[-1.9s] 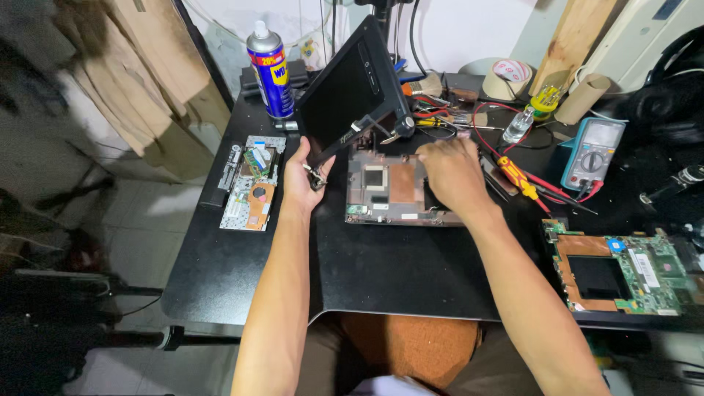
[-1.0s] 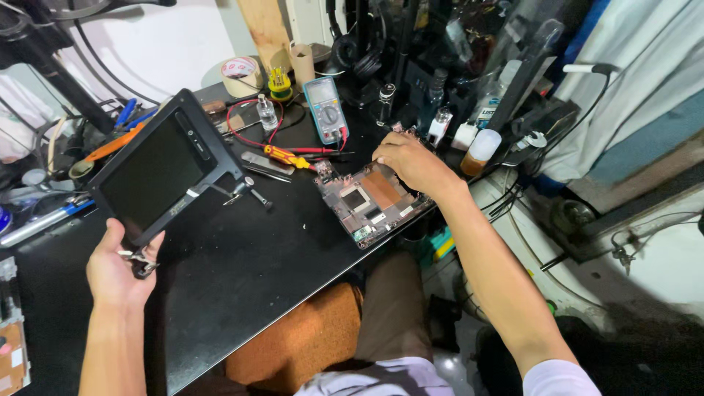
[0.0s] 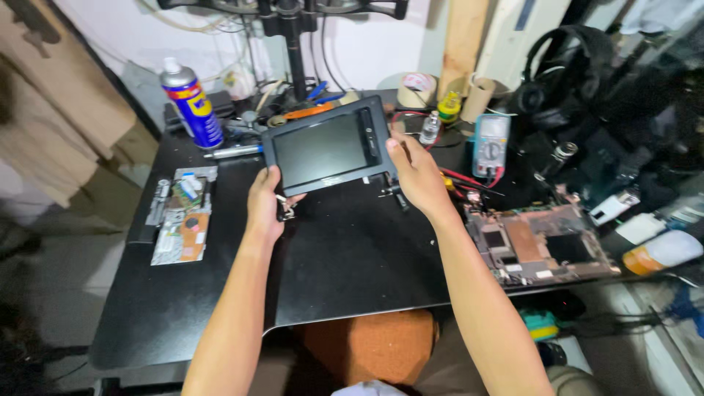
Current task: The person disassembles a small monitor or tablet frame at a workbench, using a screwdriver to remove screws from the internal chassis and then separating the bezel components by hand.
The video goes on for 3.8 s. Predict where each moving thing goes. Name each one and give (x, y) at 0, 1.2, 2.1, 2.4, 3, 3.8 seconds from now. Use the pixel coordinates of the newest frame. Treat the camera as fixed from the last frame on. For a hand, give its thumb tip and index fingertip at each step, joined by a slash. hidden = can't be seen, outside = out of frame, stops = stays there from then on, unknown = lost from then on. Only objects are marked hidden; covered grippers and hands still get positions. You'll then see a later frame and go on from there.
black laptop screen assembly with hinges: (327, 146) (281, 184) (282, 192) stops
silver precision screwdriver: hidden hidden (357, 161) (359, 159) (365, 133) (355, 130)
left hand: (271, 165)/(286, 163) (240, 190)/(229, 189) (234, 187)/(224, 185) (252, 188)/(235, 173) (244, 192)/(236, 174) (236, 184)/(229, 176)
right hand: (390, 143)/(391, 132) (334, 177)/(351, 178) (358, 175)/(364, 162) (361, 170)/(367, 164) (363, 135)/(364, 124) (358, 133)/(370, 105)

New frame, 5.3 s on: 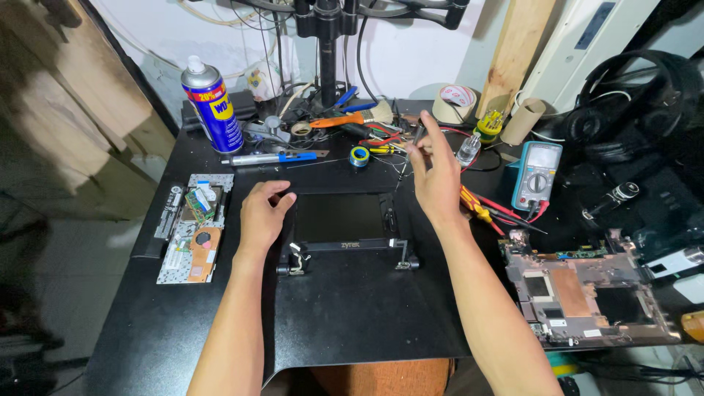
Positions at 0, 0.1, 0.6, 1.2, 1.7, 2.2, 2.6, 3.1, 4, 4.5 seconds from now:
right hand: (408, 149)/(425, 114) (410, 152)/(426, 115) (419, 151)/(442, 122) (416, 151)/(435, 123) (417, 152)/(437, 123) (414, 150)/(440, 123) (398, 149)/(412, 117) (404, 150)/(423, 120) (405, 155)/(425, 118) (395, 147)/(418, 113)

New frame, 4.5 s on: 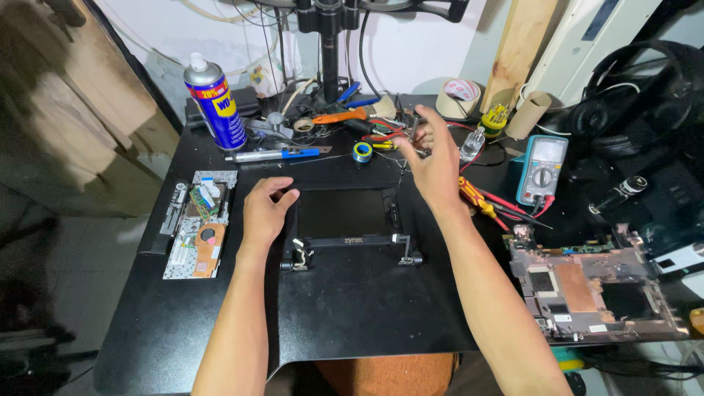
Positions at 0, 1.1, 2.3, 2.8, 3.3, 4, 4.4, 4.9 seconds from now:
silver precision screwdriver: (409, 148) (412, 152) (417, 151) (417, 151) (404, 151) (395, 157) (395, 160) (405, 156)
left hand: (297, 195)/(290, 182) (296, 193)/(289, 181) (296, 194)/(289, 181) (296, 193)/(289, 180) (312, 185)/(311, 174) (290, 182)/(286, 178) (283, 171)/(279, 163) (295, 174)/(292, 167)
right hand: (398, 142)/(422, 108) (409, 151)/(428, 114) (413, 152)/(435, 115) (409, 155)/(437, 118) (408, 149)/(452, 118) (401, 153)/(443, 127) (401, 157)/(441, 130) (405, 156)/(443, 121)

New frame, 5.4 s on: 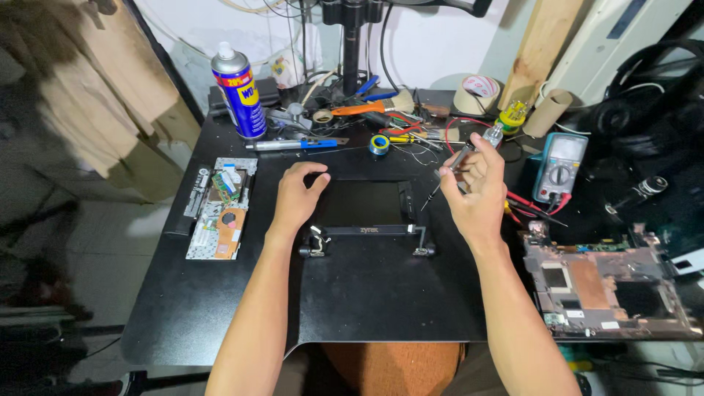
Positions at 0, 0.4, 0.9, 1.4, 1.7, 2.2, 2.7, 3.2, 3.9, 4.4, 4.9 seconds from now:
silver precision screwdriver: (447, 175) (458, 203) (457, 206) (449, 211) (446, 209) (444, 208) (448, 206) stops
right hand: (444, 172)/(476, 136) (454, 199)/(489, 167) (450, 200)/(484, 168) (439, 203)/(471, 172) (433, 206)/(464, 173) (438, 206)/(454, 169) (448, 204)/(462, 168) (446, 201)/(466, 167) (457, 199)/(473, 163) (443, 202)/(469, 166) (452, 200)/(470, 161)

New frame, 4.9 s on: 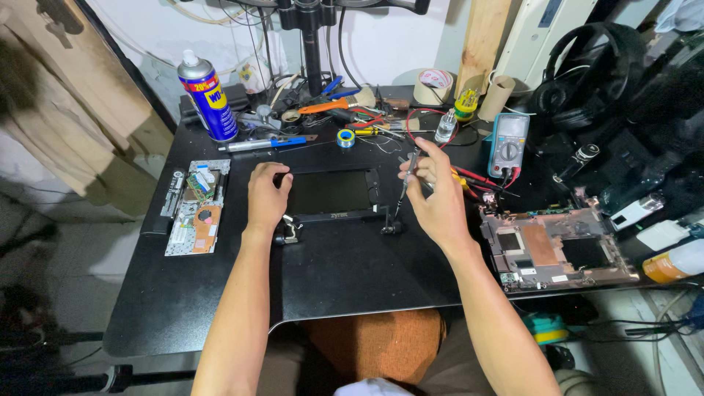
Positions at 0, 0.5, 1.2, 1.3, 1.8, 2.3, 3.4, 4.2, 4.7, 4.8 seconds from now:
silver precision screwdriver: (407, 179) (406, 180) (425, 158) (420, 150) (366, 137) (373, 138) (361, 132) (286, 132) stops
left hand: (289, 175)/(285, 169) (289, 175)/(285, 170) (287, 170)/(285, 165) (287, 169)/(286, 164) (316, 171)/(317, 165) (274, 167)/(267, 163) (279, 171)/(278, 162) stops
right hand: (408, 177)/(419, 140) (398, 184)/(418, 145) (435, 155)/(473, 121) (429, 148)/(470, 116) (379, 132)/(412, 104) (383, 133)/(412, 109) (367, 131)/(400, 99) (286, 128)/(294, 92) stops

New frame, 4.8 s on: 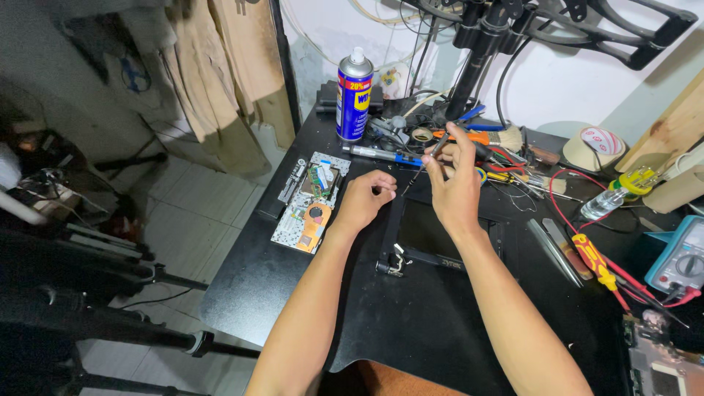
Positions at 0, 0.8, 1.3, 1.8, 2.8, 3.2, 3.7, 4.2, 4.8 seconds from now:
right hand: (427, 159)/(452, 126) (430, 158)/(455, 125) (407, 160)/(428, 126) (407, 154)/(422, 120) (419, 154)/(430, 117) (414, 155)/(431, 116) (411, 158)/(429, 119) (416, 158)/(429, 115) (419, 154)/(432, 116)

